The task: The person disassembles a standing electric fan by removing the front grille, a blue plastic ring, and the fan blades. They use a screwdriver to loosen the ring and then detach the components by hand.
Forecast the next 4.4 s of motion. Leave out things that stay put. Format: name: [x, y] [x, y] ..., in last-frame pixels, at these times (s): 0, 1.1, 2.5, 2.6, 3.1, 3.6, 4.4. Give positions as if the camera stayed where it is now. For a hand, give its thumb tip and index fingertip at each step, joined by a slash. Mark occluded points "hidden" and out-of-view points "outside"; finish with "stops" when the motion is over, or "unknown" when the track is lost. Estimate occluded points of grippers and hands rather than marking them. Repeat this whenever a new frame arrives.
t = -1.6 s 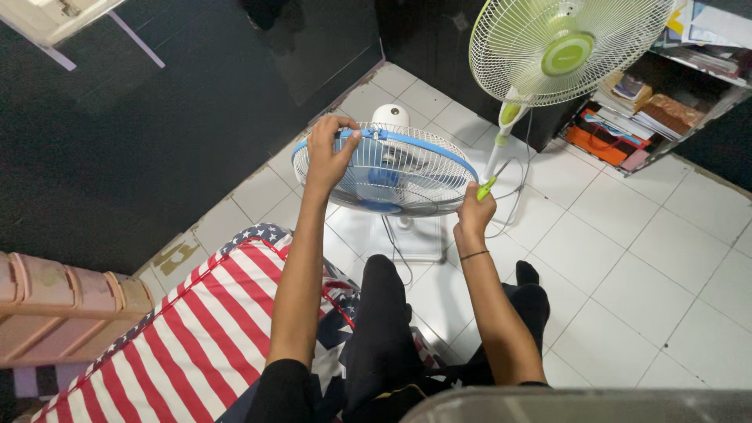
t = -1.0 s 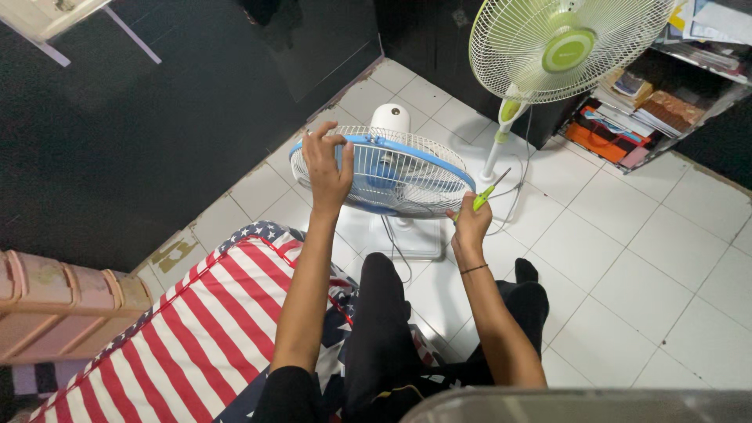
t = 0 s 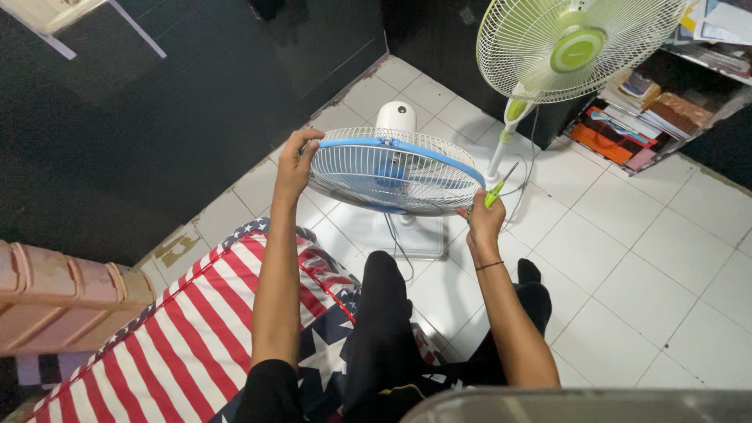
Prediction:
green-handled screwdriver: [497, 189] [500, 183] [506, 202] [505, 201] [520, 172] [392, 127] [397, 113]
white front grille with blue center cap: [394, 186] [399, 184] [397, 211] [397, 210] [399, 199] [393, 200] [387, 206]
blue plastic ring: [391, 142] [392, 133] [385, 137] [385, 137] [385, 137] [382, 136] [388, 119]
left hand: [316, 142]/[320, 137] [338, 155]/[322, 147] [332, 184]/[327, 191] [331, 181]/[326, 188] [323, 165]/[318, 173] [321, 165]/[315, 175] [311, 170]/[305, 181]
right hand: [480, 190]/[475, 190] [485, 182]/[481, 187] [487, 206]/[484, 210] [485, 207]/[483, 211] [495, 175]/[502, 181] [384, 150]/[393, 127] [397, 130]/[407, 126]

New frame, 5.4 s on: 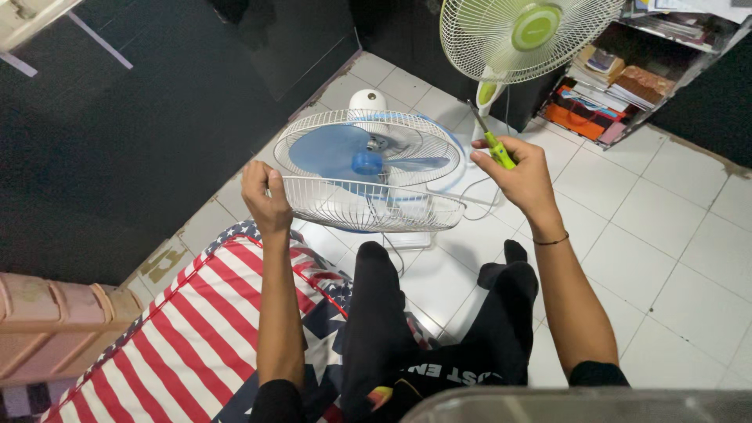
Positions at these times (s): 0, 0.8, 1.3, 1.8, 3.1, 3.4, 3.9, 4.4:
green-handled screwdriver: [492, 142] [611, 187] [645, 244] [663, 208] [651, 184] [648, 196] [631, 198] [633, 191]
white front grille with blue center cap: [370, 207] [448, 219] [488, 242] [512, 219] [540, 188] [557, 184] [564, 185] [567, 181]
left hand: [277, 169]/[272, 184] [388, 175]/[378, 193] [445, 195]/[443, 205] [476, 192]/[469, 201] [505, 197]/[493, 192] [506, 197]/[501, 192] [492, 172]/[490, 168] [488, 169]/[487, 166]
right hand: [473, 157]/[477, 147] [572, 197]/[587, 218] [610, 252]/[616, 261] [633, 224]/[641, 225] [631, 193]/[638, 188] [628, 193]/[636, 191] [619, 190]/[626, 190] [619, 179]/[621, 180]

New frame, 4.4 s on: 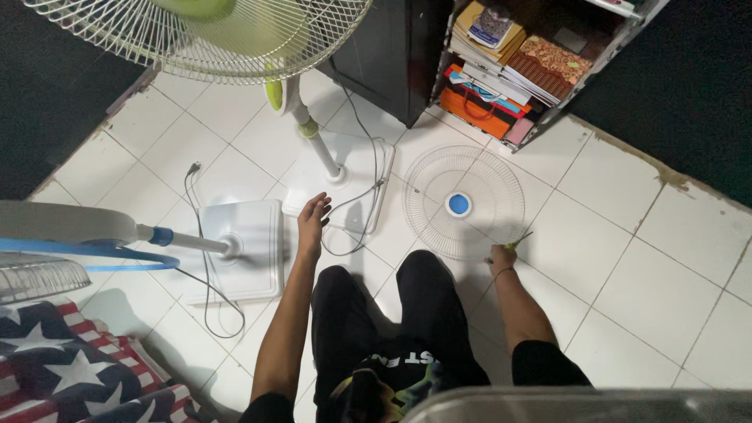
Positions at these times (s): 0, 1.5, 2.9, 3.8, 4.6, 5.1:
green-handled screwdriver: [515, 244] [232, 190] [213, 201] [209, 247] [113, 202] [87, 230]
white front grille with blue center cap: [459, 204] [440, 213] stops
white standing fan with blue blades: [59, 233] [59, 233] [59, 233] [59, 233] [59, 233] outside
green and white standing fan: [261, 65] [258, 55] [207, 29] [172, 42] stops
left hand: [320, 202]/[325, 194] [226, 180]/[239, 187] [213, 193]/[223, 199] [193, 253]/[160, 247] outside [145, 346]/[121, 355]
right hand: [494, 224]/[500, 225] [291, 143]/[326, 118] [244, 111]/[253, 86] [220, 255]/[224, 255] [100, 222]/[84, 201] [72, 248]/[45, 223]

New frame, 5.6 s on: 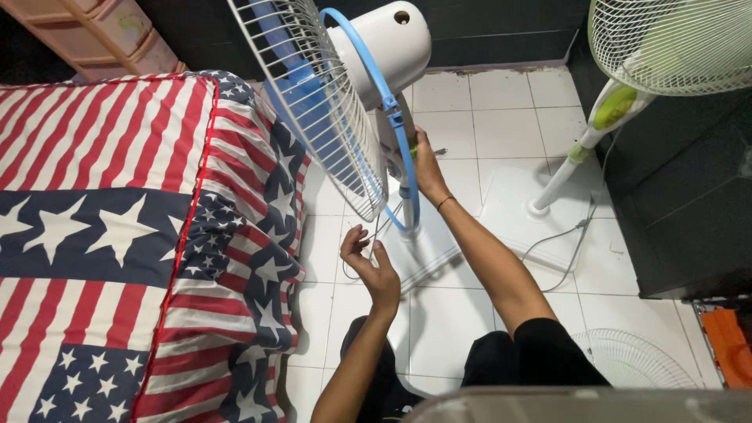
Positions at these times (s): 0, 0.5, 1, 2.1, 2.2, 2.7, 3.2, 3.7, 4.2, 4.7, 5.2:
green-handled screwdriver: [416, 147] [426, 168] [450, 201] [488, 207] [464, 203] [446, 191] [436, 191] [436, 196] [435, 196] [435, 188] [430, 190]
blue plastic ring: [394, 114] [394, 114] [394, 114] [425, 115] [423, 113] [423, 119] stops
white standing fan with blue blades: [370, 106] [373, 112] [360, 126] stops
left hand: [378, 247]/[358, 232] [352, 267]/[333, 256] [406, 238]/[363, 191] [401, 98]/[431, 97] [401, 100]/[432, 98] [401, 110]/[430, 110] [400, 113]/[428, 114] [396, 115]/[422, 116] [401, 118]/[429, 116] [407, 115]/[432, 116] [402, 117]/[434, 111]
right hand: [401, 151]/[411, 123] [412, 170]/[431, 145] [429, 202]/[424, 190] [472, 227]/[510, 207] [464, 227]/[492, 206] [448, 215]/[456, 195] [450, 214]/[449, 198] [458, 210]/[443, 200] [456, 202]/[427, 227] [439, 211]/[431, 219] [425, 219]/[435, 212]

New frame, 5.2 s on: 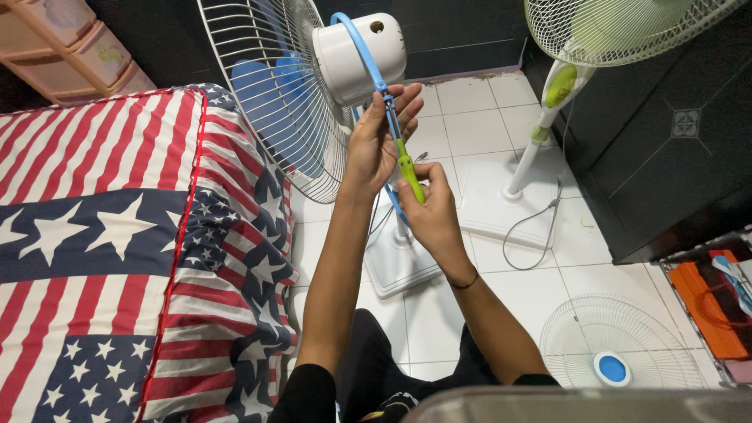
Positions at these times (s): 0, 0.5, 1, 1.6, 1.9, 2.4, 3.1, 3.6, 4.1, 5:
right hand: [402, 181]/[410, 176] [410, 179]/[421, 168] [412, 178]/[418, 167] [417, 178]/[424, 161] [414, 179]/[426, 162] [413, 178]/[429, 168] [418, 180]/[419, 174] [418, 182]/[419, 172] [413, 183]/[426, 170] [423, 182]/[429, 166]

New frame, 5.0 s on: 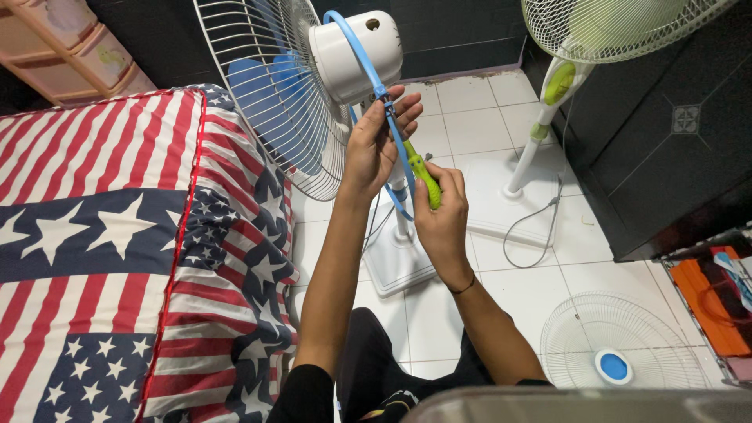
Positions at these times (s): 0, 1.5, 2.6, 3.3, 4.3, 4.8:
right hand: [420, 181]/[425, 165] [405, 183]/[414, 176] [419, 179]/[425, 172] [409, 179]/[424, 172] [413, 180]/[420, 172] [415, 178]/[419, 174]

